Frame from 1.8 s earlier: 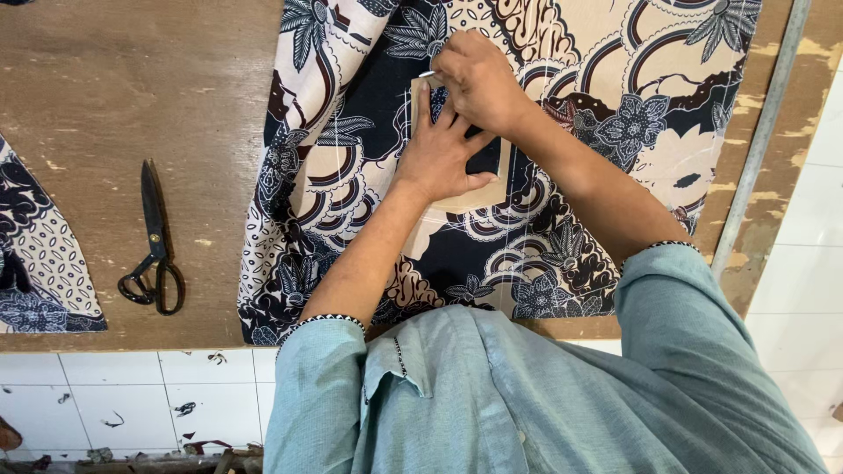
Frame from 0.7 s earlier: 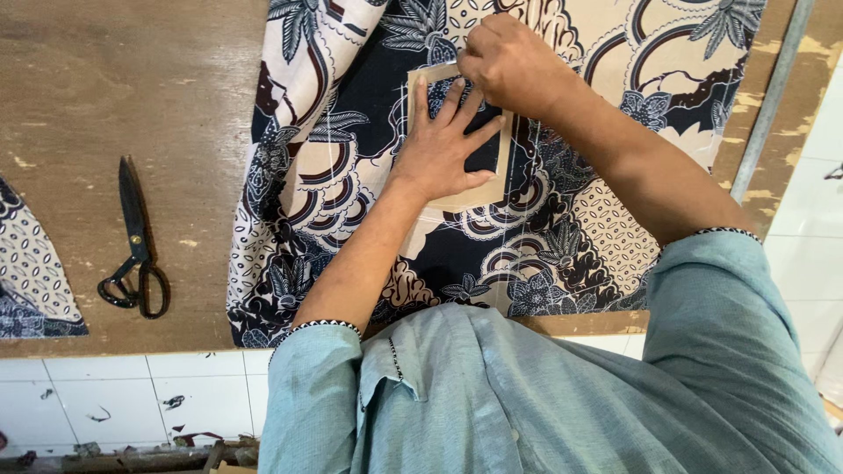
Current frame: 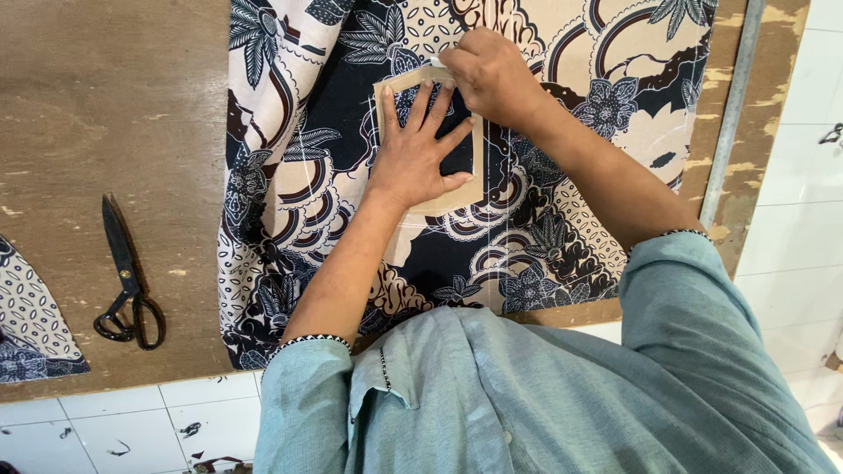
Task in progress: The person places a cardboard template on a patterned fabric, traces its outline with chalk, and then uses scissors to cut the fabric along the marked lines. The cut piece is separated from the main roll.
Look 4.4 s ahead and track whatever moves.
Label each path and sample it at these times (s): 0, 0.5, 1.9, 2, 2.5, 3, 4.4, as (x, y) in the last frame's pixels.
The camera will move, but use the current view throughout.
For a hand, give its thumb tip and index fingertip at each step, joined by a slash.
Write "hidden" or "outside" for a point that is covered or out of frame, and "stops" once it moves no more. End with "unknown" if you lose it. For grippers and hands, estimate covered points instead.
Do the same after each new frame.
cardboard pocket template: (429, 140) (428, 141) (429, 144) (428, 146) (434, 152) (446, 173) (438, 159)
white tailor's chalk: (437, 62) (439, 66) (366, 86) (366, 88) (450, 81) (561, 221) (494, 209)
left hand: (470, 182)/(470, 124) (471, 182)/(472, 124) (461, 185)/(457, 131) (461, 185)/(457, 130) (462, 178)/(462, 129) (234, 250)/(231, 234) (401, 239)/(405, 217)
right hand: (455, 68)/(446, 59) (462, 83)/(451, 70) (391, 95)/(379, 85) (390, 97)/(378, 87) (466, 95)/(465, 88) (558, 229)/(565, 225) (484, 228)/(488, 213)

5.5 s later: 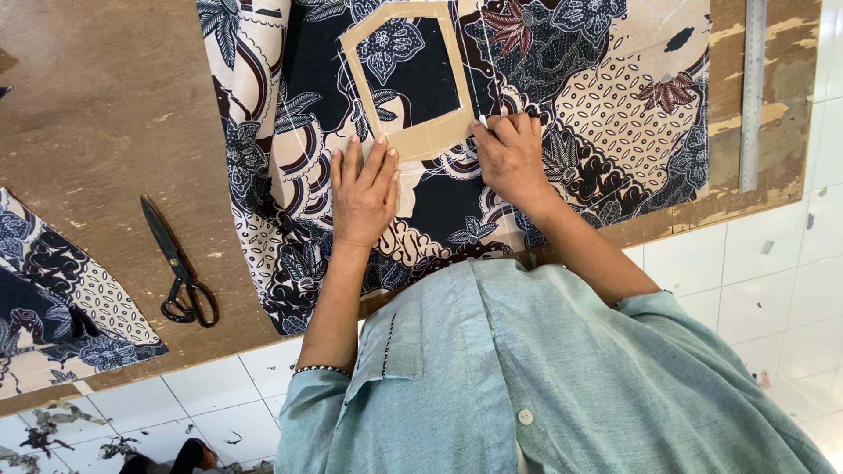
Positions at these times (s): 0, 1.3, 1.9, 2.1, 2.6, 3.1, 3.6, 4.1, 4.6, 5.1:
cardboard pocket template: (408, 79) (408, 89) (405, 95) (404, 93) (398, 80) (395, 86) (359, 60) (346, 54) (352, 66) (354, 59)
white tailor's chalk: (482, 121) (482, 123) (484, 123) (486, 116) (476, 121) (473, 121) (474, 118) (469, 112) (460, 106) (436, 128)
left hand: (395, 178)/(392, 152) (387, 183)/(396, 165) (394, 185)/(394, 166) (398, 177)/(388, 159) (431, 161)/(430, 137) (441, 159)/(443, 137) (399, 136)/(408, 117) (401, 130)/(401, 109) (394, 147)/(401, 99) (394, 145)/(420, 103)
right hand: (481, 143)/(473, 123) (478, 147)/(472, 126) (489, 139)/(481, 126) (490, 132)/(485, 118) (481, 130)/(481, 120) (480, 128)/(481, 119) (482, 125)/(481, 115) (476, 119)/(476, 107) (468, 114)/(466, 101) (449, 137)/(439, 122)

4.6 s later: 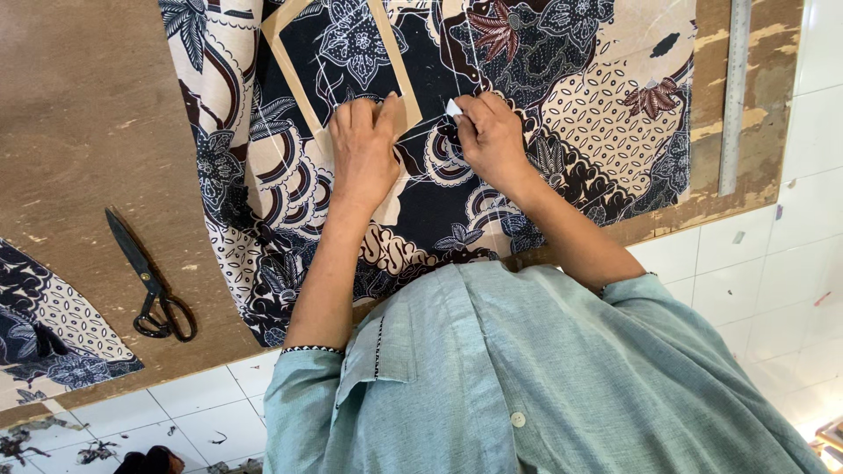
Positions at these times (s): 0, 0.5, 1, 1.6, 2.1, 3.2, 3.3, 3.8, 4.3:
cardboard pocket template: (341, 63) (342, 56) (349, 58) (351, 63) (355, 77) (370, 58) (372, 73) (372, 65) (368, 64)
white tailor's chalk: (453, 108) (427, 130) (435, 131) (463, 157) (518, 180) (514, 145) (511, 154) (474, 114) (450, 104)
left hand: (384, 148)/(392, 99) (384, 147)/(411, 104) (387, 144)/(424, 107) (388, 150)/(419, 108) (405, 145)/(390, 120) (408, 130)/(431, 105) (410, 132)/(435, 104) stops
right hand: (460, 116)/(459, 103) (441, 139)/(431, 123) (448, 139)/(439, 128) (474, 167)/(471, 157) (524, 187)/(525, 178) (518, 163)/(517, 155) (517, 159)/(516, 151) (478, 124)/(479, 112) (455, 115)/(455, 102)

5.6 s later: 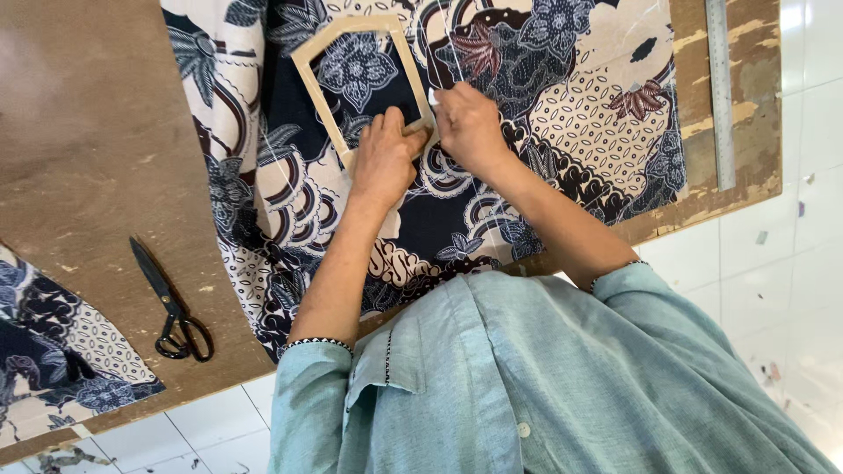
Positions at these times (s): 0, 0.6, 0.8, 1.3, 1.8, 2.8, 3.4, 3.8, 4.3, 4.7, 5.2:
cardboard pocket template: (365, 90) (287, 119) (277, 102) (286, 84) (282, 100) (342, 182) (395, 159) (276, 96) (141, 67) (107, 47) (29, 150)
white tailor's chalk: (433, 96) (499, 175) (498, 191) (498, 196) (483, 194) (466, 208) (461, 179) (351, 111) (191, 74) (159, 73) (80, 163)
black tailor's scissors: (170, 302) (170, 302) (170, 302) (170, 302) (170, 302) (170, 302) (170, 302) (143, 297) (150, 254) (159, 263) (170, 304)
left hand: (405, 161)/(430, 134) (336, 194)/(350, 169) (328, 191)/(342, 165) (332, 178)/(341, 150) (340, 195)/(340, 170) (393, 277)/(398, 252) (394, 333)/(395, 324) (200, 322)/(154, 321) (196, 292)/(150, 287) (202, 304)/(158, 298) (215, 329)/(168, 327)
right hand: (443, 107)/(439, 101) (507, 216)/(508, 202) (504, 241)/(506, 230) (495, 249)/(496, 242) (482, 242)/(482, 234) (474, 252)/(471, 250) (440, 260)/(438, 259) (285, 242)/(282, 241) (98, 199)/(96, 197) (68, 178)/(71, 173) (233, 331)/(227, 320)

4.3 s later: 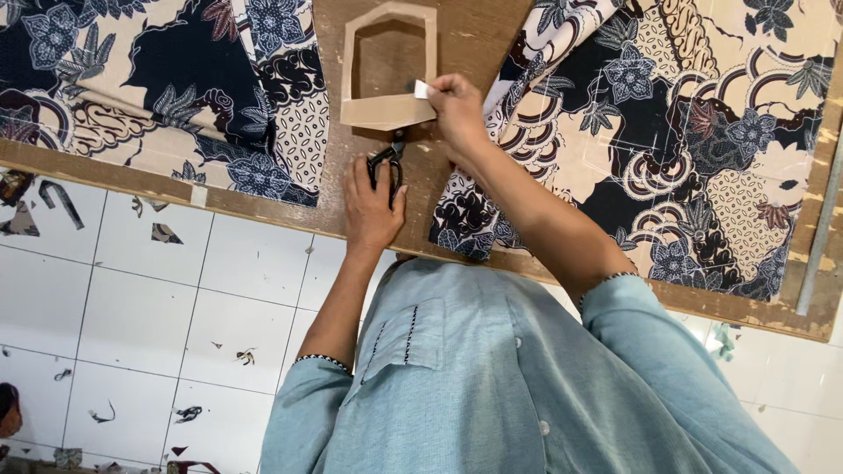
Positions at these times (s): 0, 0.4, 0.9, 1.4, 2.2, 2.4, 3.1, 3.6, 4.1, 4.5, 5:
cardboard pocket template: (390, 66) (373, 44) (261, 51) stops
white tailor's chalk: (421, 90) (393, 76) (301, 78) stops
black tailor's scissors: (396, 145) (404, 152) (371, 188) (487, 190) (699, 218) (689, 210) (696, 200) (709, 190) (738, 183) (749, 84) (736, 31)
large batik patterned fabric: (639, 142) (639, 142) (639, 142) (639, 142) (639, 117) (626, 106) (656, 72) (624, 52) (670, 18) (684, 37) (701, 75)
left hand: (403, 189)/(384, 163) (408, 198)/(388, 172) (378, 229)/(355, 200) (468, 224)/(472, 191) (528, 85)/(537, 44) (514, 54)/(510, 19) outside outside outside (535, 90)/(542, 40) (510, 94)/(507, 78)
right hand: (429, 89)/(430, 88) (403, 70)/(401, 70) (428, 228)/(426, 219) (491, 215)/(477, 190) (672, 225)/(689, 220) (663, 222)/(688, 218) (671, 210)/(698, 208) (679, 205)/(697, 212) (707, 198)/(731, 198) (730, 97)/(747, 93) (722, 40)/(738, 37)

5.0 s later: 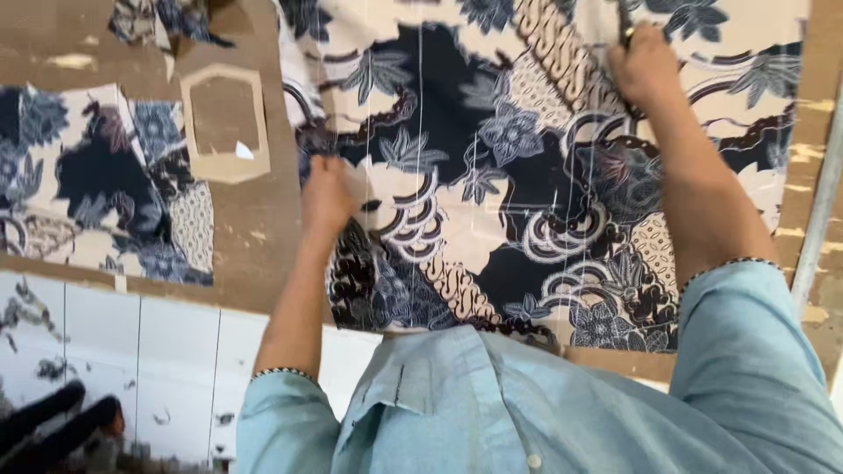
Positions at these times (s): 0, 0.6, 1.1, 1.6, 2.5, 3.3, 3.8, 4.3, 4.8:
black tailor's scissors: (627, 29) (665, 24) (550, 177) (486, 276) (483, 309) (454, 294) (445, 293) (452, 298) (390, 348)
large batik patterned fabric: (507, 151) (485, 151) (429, 137) (429, 137) (429, 137) (429, 137) (429, 137) (429, 137) (400, 211)
left hand: (344, 178)/(338, 163) (243, 194)/(243, 170) (334, 190)/(326, 157) (321, 188)/(309, 157) (340, 184)/(329, 151) (334, 211)/(322, 179) (308, 261)/(297, 232) (308, 283)/(305, 266) (319, 292)/(319, 288)
right hand: (615, 41)/(639, 31) (652, 38)/(672, 34) (534, 189)/(554, 174) (471, 281)/(482, 291) (469, 341)/(463, 323) (484, 311)/(452, 315) (451, 325)/(448, 298) (450, 320)/(449, 327) (382, 385)/(394, 387)

